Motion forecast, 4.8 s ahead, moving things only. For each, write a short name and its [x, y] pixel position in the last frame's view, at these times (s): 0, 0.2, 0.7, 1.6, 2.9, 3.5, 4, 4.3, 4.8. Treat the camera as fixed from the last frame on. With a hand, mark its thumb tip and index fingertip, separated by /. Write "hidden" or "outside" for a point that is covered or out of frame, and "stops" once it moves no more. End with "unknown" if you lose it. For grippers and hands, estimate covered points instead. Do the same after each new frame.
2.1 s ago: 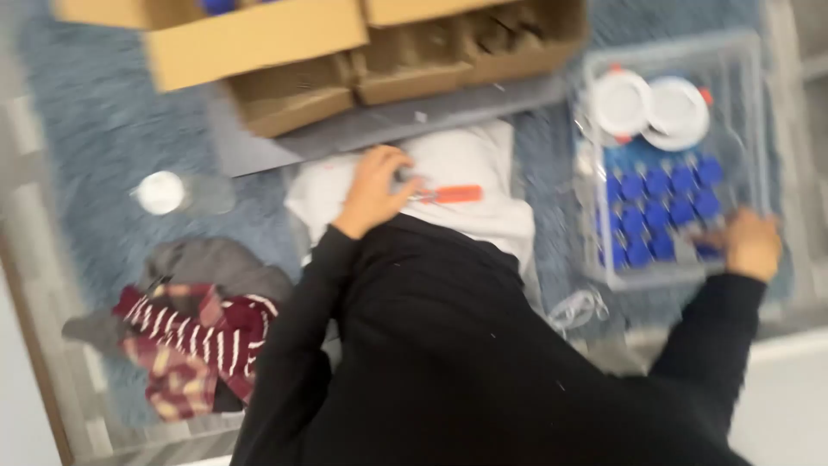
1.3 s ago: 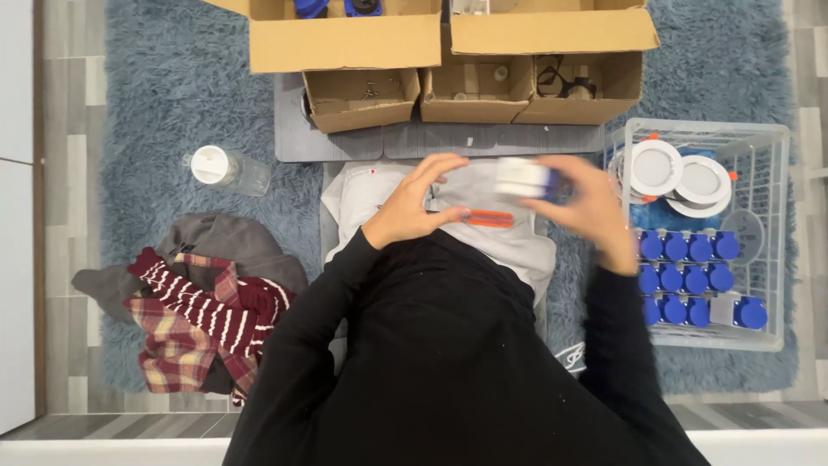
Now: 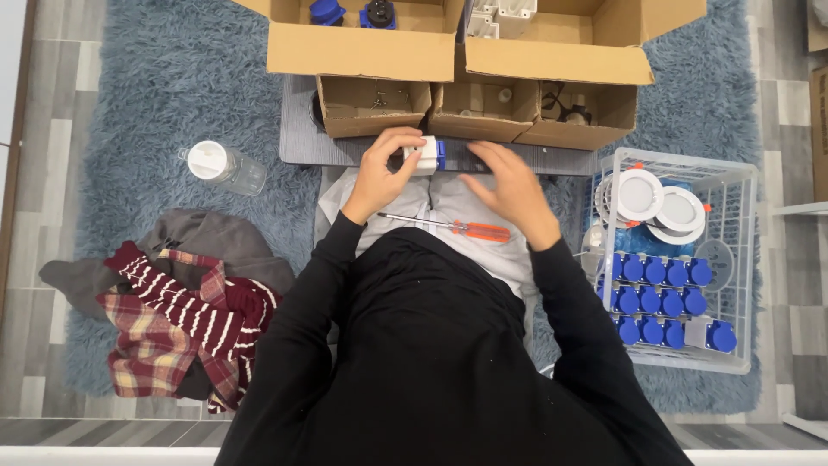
white and blue industrial socket: [424, 154] [427, 157] [429, 159] [431, 157] [444, 165] [428, 147] [426, 152] stops
orange-handled screwdriver: [468, 229] [468, 229] [468, 229] [468, 229] [468, 229] [468, 229] [466, 223] [508, 206] [533, 191]
small white plastic cap nut: hidden hidden [417, 158] [417, 151] [479, 103] stops
left hand: [420, 153]/[426, 142] [425, 153]/[422, 145] [427, 161]/[435, 146] [433, 155]/[421, 145] [486, 116]/[491, 87] [454, 171]/[449, 152] [441, 162]/[439, 140] stops
right hand: [465, 177]/[469, 147] [423, 185]/[432, 136] [421, 179]/[430, 137] [424, 180]/[434, 137] [426, 179]/[438, 142] [444, 195]/[451, 146] [474, 237]/[472, 218] [524, 208]/[523, 198] [558, 187]/[553, 181]

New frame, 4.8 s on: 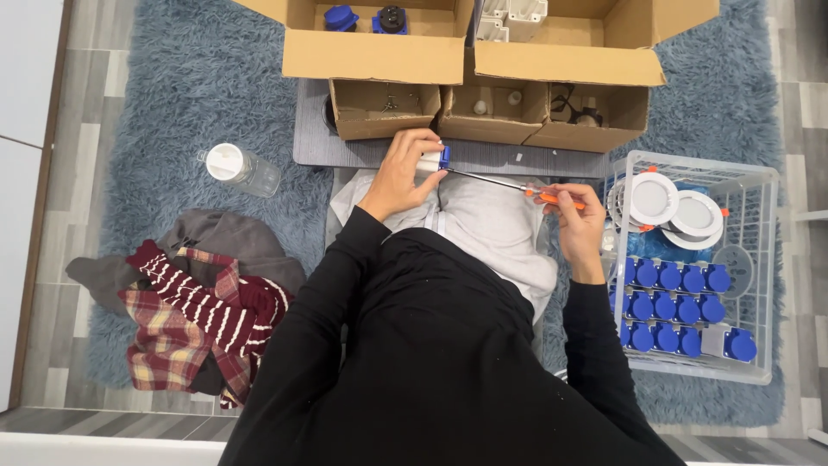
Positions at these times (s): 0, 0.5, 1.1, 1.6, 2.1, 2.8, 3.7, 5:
right hand: [565, 192]/[560, 186] [552, 190]/[549, 185] [550, 188]/[545, 184] [546, 191]/[541, 186] [544, 192]/[537, 190] [539, 195]/[544, 186] [547, 186]/[545, 181] [540, 201]/[554, 179]

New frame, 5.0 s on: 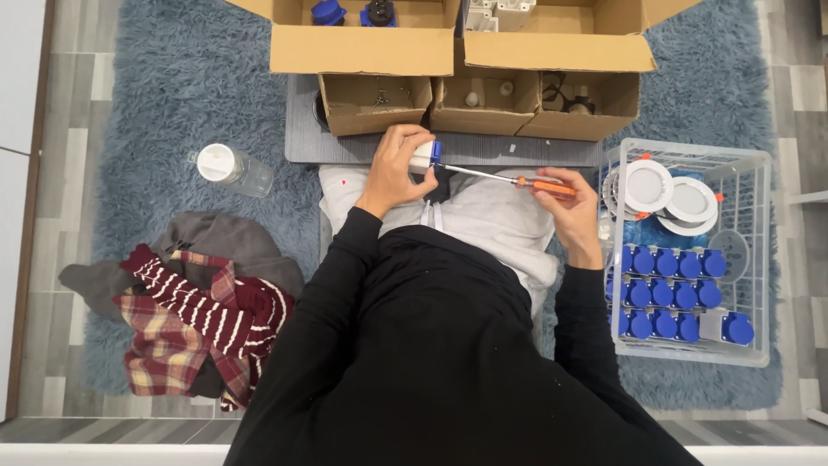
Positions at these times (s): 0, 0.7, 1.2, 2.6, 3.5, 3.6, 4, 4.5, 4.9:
left hand: [434, 168]/[433, 137] [435, 169]/[434, 138] [435, 168]/[434, 138] [406, 102]/[387, 107] [427, 173]/[441, 146] [426, 176]/[444, 150] [447, 183]/[443, 158] [443, 166]/[438, 161] [445, 165]/[439, 159]
right hand: [534, 192]/[548, 169] [547, 178]/[541, 170] [552, 177]/[543, 171] [564, 186]/[563, 183] [581, 177]/[573, 171] [579, 176]/[571, 171] [570, 177]/[563, 174] [567, 177]/[559, 175] [568, 176]/[557, 175]

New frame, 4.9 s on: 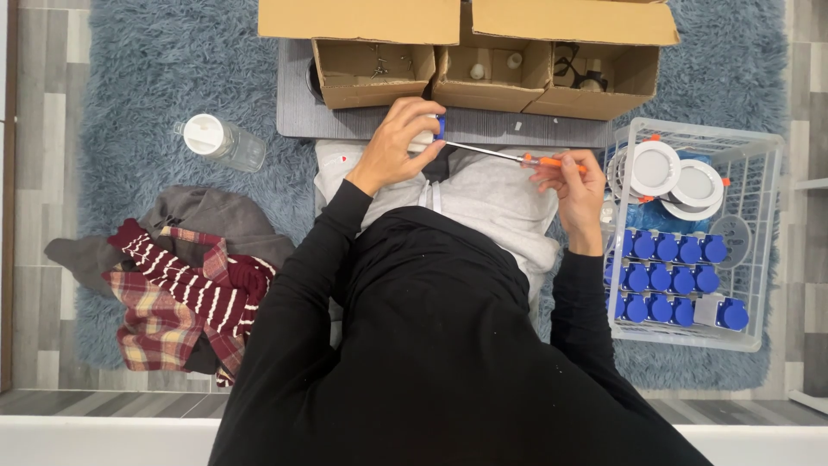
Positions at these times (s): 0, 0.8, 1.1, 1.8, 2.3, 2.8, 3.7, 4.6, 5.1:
right hand: [571, 156]/[559, 154] [551, 161]/[541, 160] [542, 171]/[549, 156] [542, 171]/[550, 160] [546, 167]/[550, 158] [550, 160]/[550, 154] [538, 173]/[549, 157] [551, 162]/[547, 157] [548, 163]/[544, 160]

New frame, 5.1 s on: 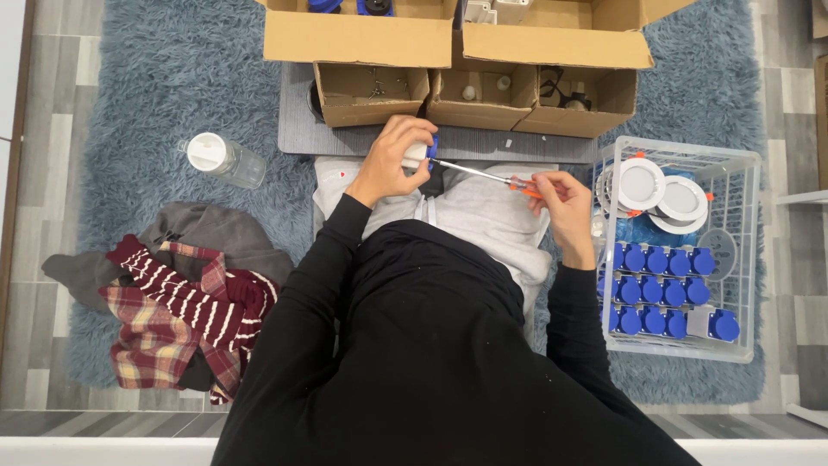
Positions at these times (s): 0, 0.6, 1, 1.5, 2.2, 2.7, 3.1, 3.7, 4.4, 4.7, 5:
orange-handled screwdriver: [521, 186] [527, 184] [533, 184] [539, 179] [538, 171] [535, 175] [531, 178] [528, 178] stops
left hand: [432, 161]/[431, 146] [431, 161]/[432, 145] [435, 153]/[442, 136] [415, 113]/[414, 113] [439, 163]/[434, 118] [441, 168]/[440, 140] [439, 158]/[438, 151] [437, 158]/[440, 151] [434, 160]/[440, 151] stops
right hand: [539, 178]/[535, 176] [542, 182]/[539, 177] [546, 186]/[548, 179] [556, 189]/[559, 177] [563, 175]/[561, 164] [564, 174]/[559, 166] [563, 175]/[557, 168] [545, 180]/[546, 171] [542, 180]/[543, 168] [552, 168]/[534, 166] [540, 179]/[541, 170]

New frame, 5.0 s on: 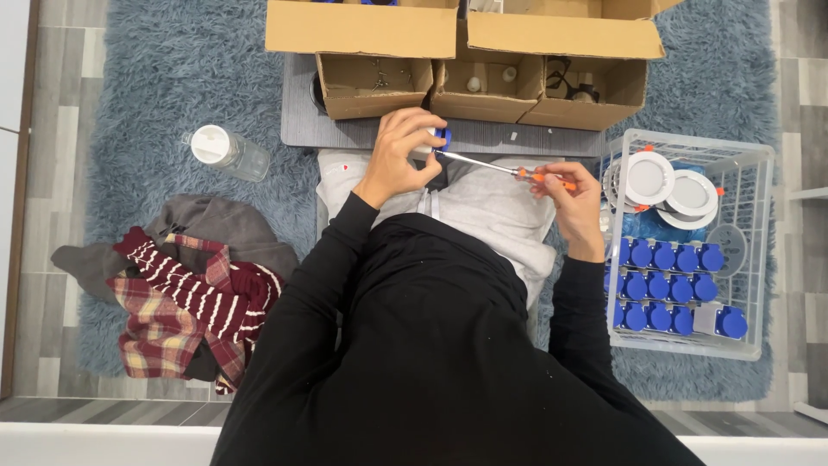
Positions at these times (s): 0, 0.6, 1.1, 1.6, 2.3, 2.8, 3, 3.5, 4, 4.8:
orange-handled screwdriver: [532, 176] [534, 179] [545, 178] [554, 176] [553, 163] [547, 168] [547, 168] [548, 168] [546, 166] [541, 175]
left hand: [434, 155]/[444, 146] [438, 155]/[445, 145] [448, 145]/[454, 134] [406, 88]/[401, 90] [445, 149]/[441, 111] [447, 163]/[453, 138] [448, 166]/[455, 146] [453, 156]/[453, 148] stops
right hand: [547, 175]/[549, 165] [552, 174]/[545, 168] [568, 176]/[560, 167] [577, 179]/[570, 171] [581, 168]/[577, 161] [583, 166]/[573, 161] [584, 165]/[575, 161] [581, 165]/[574, 160] [579, 164]/[573, 159] [568, 163]/[556, 158]

